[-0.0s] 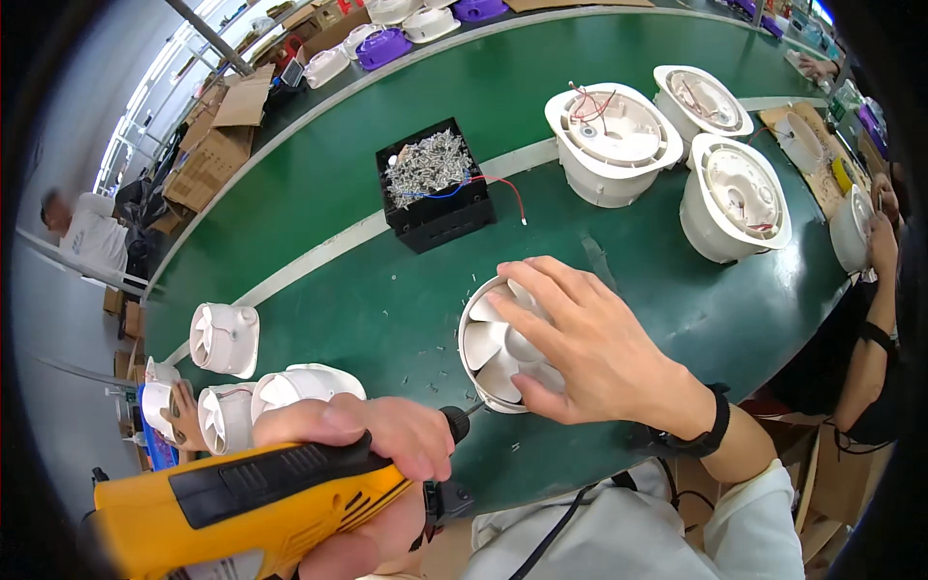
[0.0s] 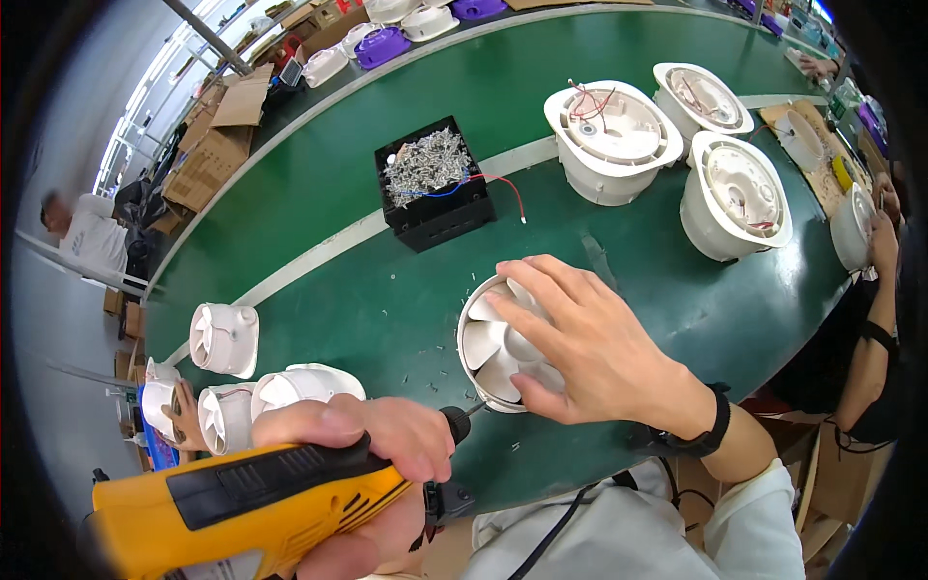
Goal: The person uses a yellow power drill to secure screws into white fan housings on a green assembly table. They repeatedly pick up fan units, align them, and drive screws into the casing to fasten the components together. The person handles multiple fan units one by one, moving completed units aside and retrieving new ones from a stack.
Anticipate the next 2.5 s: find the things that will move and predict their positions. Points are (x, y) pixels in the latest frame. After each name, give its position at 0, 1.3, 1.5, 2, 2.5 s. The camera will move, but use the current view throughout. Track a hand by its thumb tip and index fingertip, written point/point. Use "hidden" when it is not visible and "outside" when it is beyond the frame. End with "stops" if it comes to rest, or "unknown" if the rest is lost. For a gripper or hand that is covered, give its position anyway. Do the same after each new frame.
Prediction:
yellow power drill: (268, 500) (266, 494) (246, 459) (244, 461) (263, 452)
white fan housing with blades: (518, 342) (517, 345) (517, 346) (548, 308) (540, 315)
left hand: outside/(316, 401) outside/(315, 399) (298, 534)/(319, 359) (260, 551)/(281, 375) (293, 542)/(318, 355)
right hand: (526, 375)/(510, 301) (506, 388)/(505, 303) (511, 390)/(499, 302) (534, 390)/(505, 290) (536, 355)/(532, 259)

